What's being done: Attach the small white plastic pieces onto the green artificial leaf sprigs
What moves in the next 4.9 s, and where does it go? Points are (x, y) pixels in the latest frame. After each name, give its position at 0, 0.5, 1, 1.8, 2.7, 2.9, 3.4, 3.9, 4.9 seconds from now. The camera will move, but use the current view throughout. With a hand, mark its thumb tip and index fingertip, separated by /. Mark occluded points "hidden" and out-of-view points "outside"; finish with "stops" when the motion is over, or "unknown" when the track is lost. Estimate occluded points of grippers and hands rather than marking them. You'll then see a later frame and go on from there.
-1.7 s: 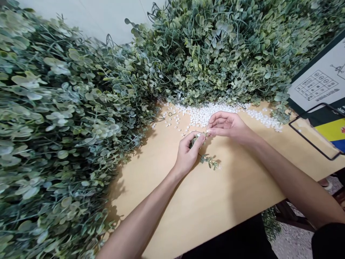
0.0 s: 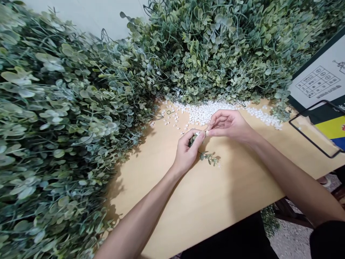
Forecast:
green artificial leaf sprig: (202, 147) (202, 148) (201, 148) (201, 150) (201, 151) (201, 151) (201, 150) (198, 137) (194, 136)
left hand: (204, 134)/(204, 140) (205, 135)/(205, 140) (206, 135)/(206, 139) (205, 136)/(206, 140) (205, 136)/(206, 141) (205, 136)/(206, 141) (204, 135)/(204, 141) (203, 133)/(197, 129) (209, 136)/(198, 132)
right hand: (208, 139)/(211, 126) (208, 140)/(212, 128) (209, 139)/(212, 128) (209, 139)/(212, 129) (208, 141)/(213, 130) (208, 142)/(213, 131) (206, 141)/(211, 131) (217, 120)/(217, 117) (211, 124)/(214, 117)

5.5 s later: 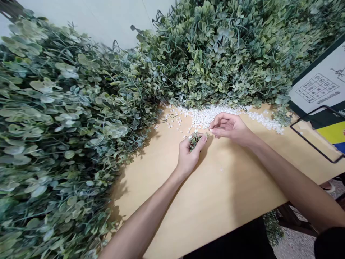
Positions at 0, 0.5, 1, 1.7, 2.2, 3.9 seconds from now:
left hand: (206, 136)/(205, 142) (204, 136)/(205, 141) (205, 136)/(206, 140) (205, 135)/(205, 139) (204, 136)/(204, 140) (225, 160)/(213, 165)
right hand: (211, 135)/(215, 126) (211, 136)/(214, 128) (210, 137)/(214, 130) (208, 137)/(216, 132) (207, 139)/(216, 134) unknown

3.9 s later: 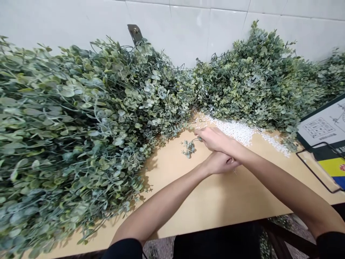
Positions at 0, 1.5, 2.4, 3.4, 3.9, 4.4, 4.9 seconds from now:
left hand: (240, 162)/(229, 165) (225, 136)/(222, 132) (225, 137)/(219, 131) (226, 136)/(222, 137) (227, 137)/(220, 131) (226, 137)/(221, 133) (230, 140)/(224, 137)

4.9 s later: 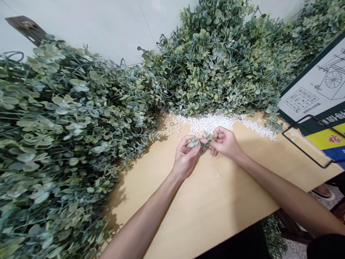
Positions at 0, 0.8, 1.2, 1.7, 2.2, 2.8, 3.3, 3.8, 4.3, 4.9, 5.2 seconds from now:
green artificial leaf sprig: (202, 142) (200, 146) (200, 157) (201, 160) (201, 160) (201, 161) (203, 161) (201, 161) (201, 162) (202, 157) (201, 153)
small white plastic piece: hidden (216, 133) (215, 131) (208, 139) (207, 139) (207, 139) (207, 139) (205, 140) (205, 141) hidden hidden
left hand: (201, 146)/(197, 142) (200, 141)/(194, 138) (200, 140)/(200, 144) (203, 141)/(202, 149) (203, 142)/(202, 150) (204, 142)/(202, 151) (205, 143)/(205, 149) (203, 143)/(203, 150) (203, 143)/(203, 151) (208, 146)/(201, 147) (208, 145)/(200, 146)
right hand: (208, 145)/(215, 138) (220, 138)/(216, 135) (215, 133)/(216, 128) (208, 139)/(212, 133) (208, 139)/(212, 133) (207, 140)/(211, 133) (208, 143)/(213, 133) (206, 145)/(211, 136) (204, 146)/(210, 138) (216, 127)/(219, 124) (218, 136)/(214, 132)

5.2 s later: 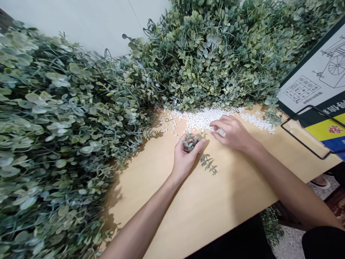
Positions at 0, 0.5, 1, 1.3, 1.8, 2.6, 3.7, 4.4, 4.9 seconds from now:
green artificial leaf sprig: (198, 149) (196, 150) (196, 150) (196, 151) (196, 154) (196, 154) (195, 157) stops
small white plastic piece: (211, 128) (205, 131) (204, 133) (205, 132) (203, 136) (202, 136) (201, 142) stops
left hand: (205, 140)/(197, 142) (201, 139)/(198, 139) (199, 138)/(199, 141) (199, 138)/(200, 144) (198, 138)/(198, 150) stops
right hand: (214, 131)/(210, 127) (210, 133)/(204, 132) (208, 134)/(203, 135) (205, 133)/(206, 132) (203, 138)/(207, 131) (202, 141)/(207, 132) (203, 148)/(210, 140) (202, 146)/(210, 139) (203, 149)/(209, 141)

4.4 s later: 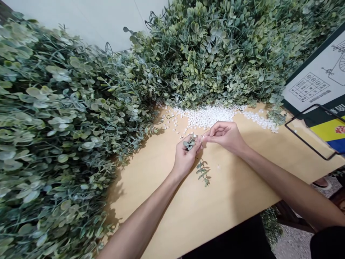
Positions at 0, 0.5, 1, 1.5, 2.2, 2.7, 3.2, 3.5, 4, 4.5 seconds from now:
green artificial leaf sprig: (197, 155) (197, 156) (196, 145) (209, 156) (189, 141) (190, 140) (183, 140) (183, 141) (189, 141) (191, 143)
small white plastic piece: (202, 139) (202, 140) (187, 132) (200, 143) (181, 135) (185, 132) (178, 133) (180, 133) (187, 133) (191, 136)
small white plastic piece: hidden hidden hidden hidden (216, 121) (210, 127) (210, 126) (213, 134) (211, 135) (208, 138)
left hand: (203, 138)/(200, 148) (203, 139)/(200, 148) (202, 139)/(195, 131) (224, 169)/(206, 149) (200, 137)/(199, 137) (205, 138)/(200, 137) (193, 132)/(193, 135) (196, 133)/(195, 138) (202, 136)/(202, 141) (205, 137)/(204, 144)
right hand: (204, 143)/(212, 137) (205, 146)/(211, 138) (222, 118)/(222, 116) (223, 125)/(216, 125) (215, 125)/(218, 118) (210, 128)/(211, 120) (212, 132)/(209, 127) (220, 139)/(215, 138) (217, 137)/(212, 136) (212, 139)/(209, 138)

